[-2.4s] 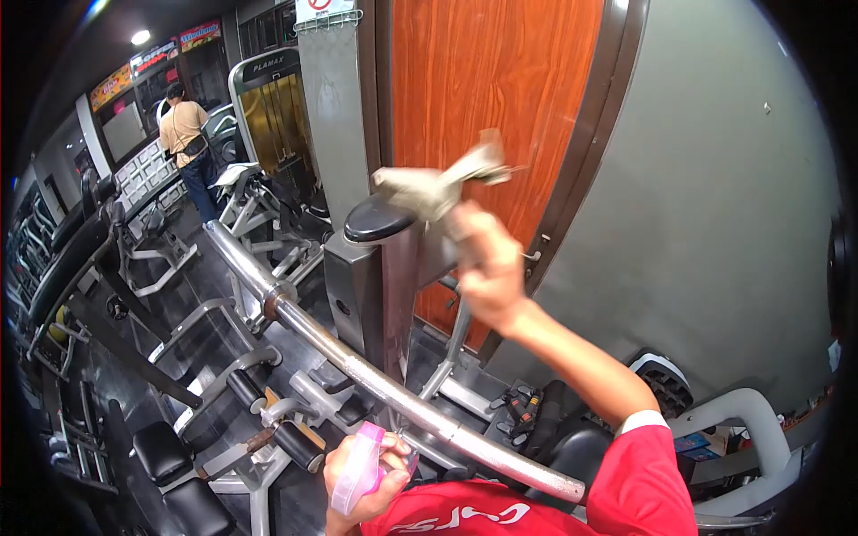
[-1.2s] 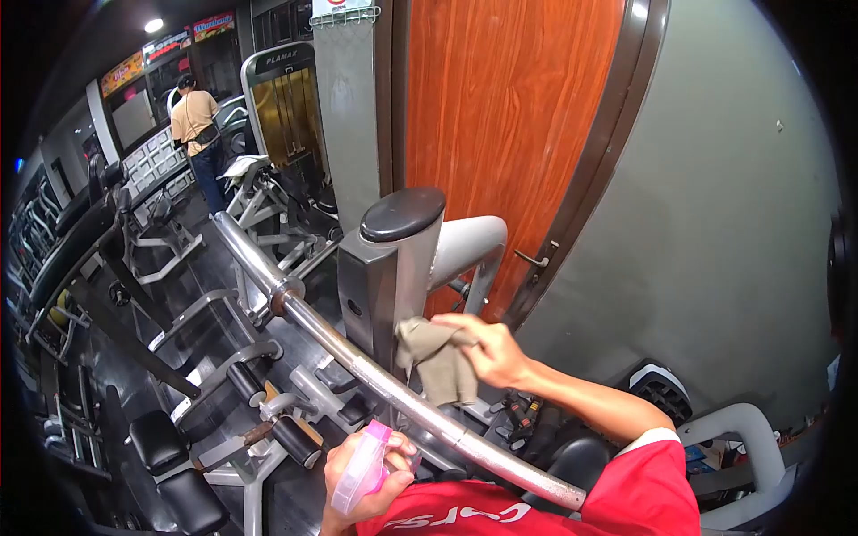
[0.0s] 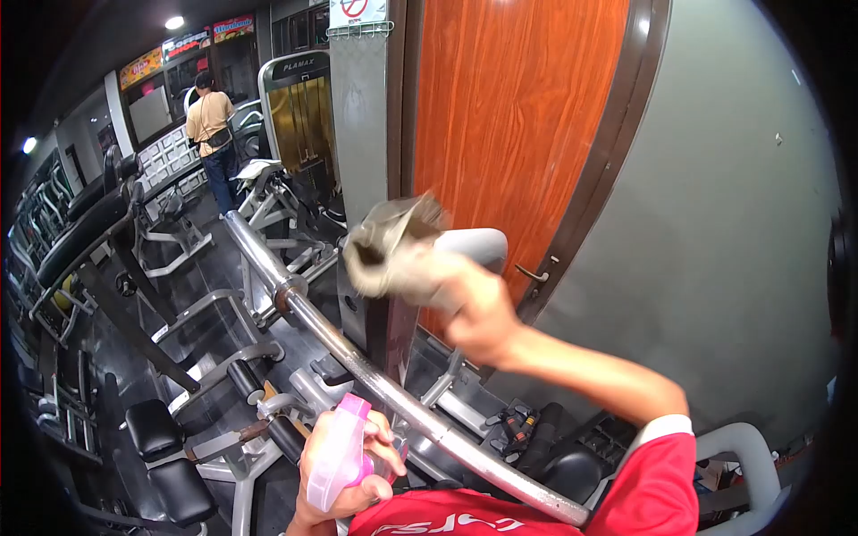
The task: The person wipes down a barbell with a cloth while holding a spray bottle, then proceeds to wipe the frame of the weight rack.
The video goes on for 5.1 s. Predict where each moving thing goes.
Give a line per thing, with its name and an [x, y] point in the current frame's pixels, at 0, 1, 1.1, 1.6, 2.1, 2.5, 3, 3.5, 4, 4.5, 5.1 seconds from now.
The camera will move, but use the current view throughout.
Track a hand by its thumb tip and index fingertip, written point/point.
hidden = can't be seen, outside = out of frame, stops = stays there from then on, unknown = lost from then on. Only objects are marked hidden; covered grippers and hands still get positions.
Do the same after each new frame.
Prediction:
beige cleaning cloth: [393, 248] [452, 251] [461, 227] [513, 234] [545, 244] [546, 245] [584, 241] [524, 236] [474, 226] [453, 232] [452, 245]
clear spray bottle with pink nozzle: [347, 454] [351, 434] [339, 437] [438, 309] [441, 342] [450, 342] [461, 342] [453, 348] [425, 353] [429, 369] [431, 372]
left hand: [389, 500]/[364, 424] [390, 463]/[367, 401] [372, 462]/[352, 394] [476, 292]/[456, 271] [472, 312]/[453, 301] [484, 325]/[461, 321] [495, 325]/[479, 315] [485, 351]/[472, 313] [466, 363]/[446, 327] [465, 383]/[451, 345] [467, 384]/[455, 348]
right hand: [441, 299]/[417, 271] [476, 268]/[461, 254] [483, 253]/[469, 233] [539, 241]/[521, 213] [565, 244]/[556, 220] [564, 243]/[557, 220] [599, 240]/[598, 220] [541, 234]/[537, 214] [503, 243]/[484, 221] [495, 258]/[465, 224] [481, 279]/[465, 244]

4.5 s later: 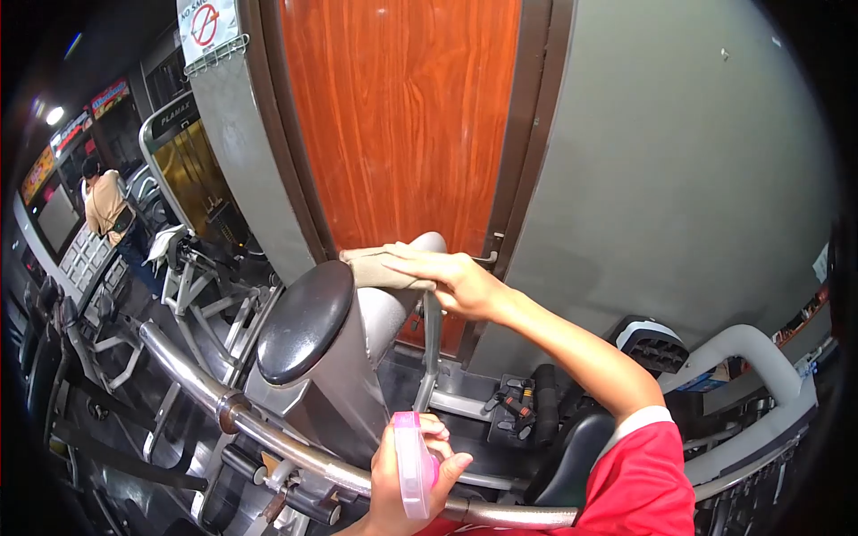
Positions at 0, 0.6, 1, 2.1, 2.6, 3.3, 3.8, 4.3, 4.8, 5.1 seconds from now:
beige cleaning cloth: [379, 271] [383, 286] [375, 294] [396, 325] [398, 339] [417, 320] [437, 294] [460, 276] [441, 228] [446, 279]
clear spray bottle with pink nozzle: [417, 464] [422, 469] [413, 466] [414, 463] [414, 462] [417, 466] [420, 468] [423, 468] [427, 470] [434, 469]
left hand: [462, 460]/[430, 430] [465, 462]/[437, 435] [464, 457]/[432, 431] [461, 454]/[428, 428] [463, 453]/[432, 430] [461, 458]/[428, 435] [470, 461]/[438, 437] [471, 464]/[440, 441] [471, 464]/[453, 443] [471, 460]/[461, 446]
right hand: [439, 281]/[390, 258] [431, 311]/[398, 283] [421, 332]/[381, 310] [418, 363]/[406, 352] [432, 353]/[426, 350] [443, 334]/[431, 332] [430, 305]/[434, 290] [467, 277]/[457, 268] [456, 255]/[443, 231] [447, 270]/[443, 266]

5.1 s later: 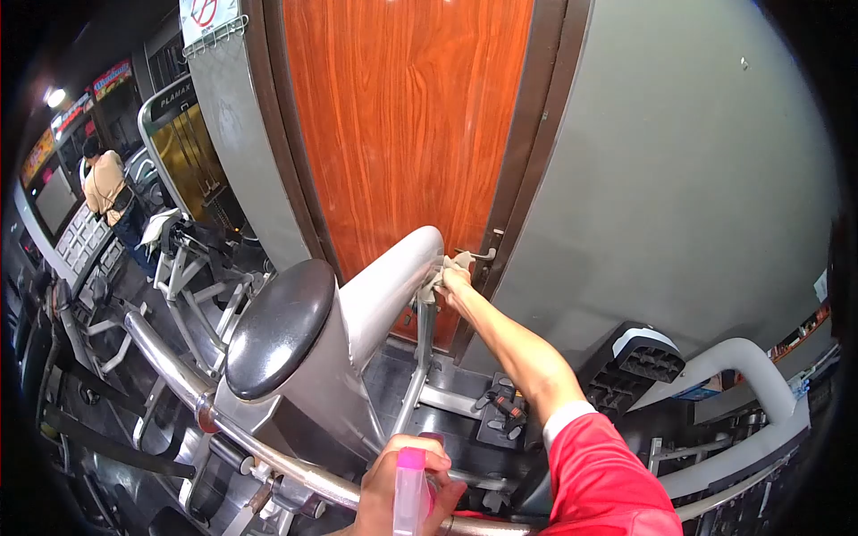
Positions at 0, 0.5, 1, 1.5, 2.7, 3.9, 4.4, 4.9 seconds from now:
beige cleaning cloth: [441, 275] [426, 295] [392, 365] [360, 349] [402, 228] [447, 255] [390, 346] [436, 400]
clear spray bottle with pink nozzle: [416, 488] [418, 492] [419, 496] [415, 499] [410, 491] [404, 491] [398, 489] outside
left hand: [455, 479]/[445, 466] [454, 482]/[434, 465] [459, 482]/[439, 463] [457, 484]/[434, 463] [460, 482]/[432, 462] [452, 483]/[420, 463] [453, 485]/[421, 453] unknown
right hand: [443, 266]/[438, 261] [421, 290]/[415, 277] [398, 357]/[383, 349] [392, 367]/[373, 353] [434, 244]/[406, 228] [438, 281]/[443, 260] [398, 349]/[380, 325] [472, 396]/[442, 347]

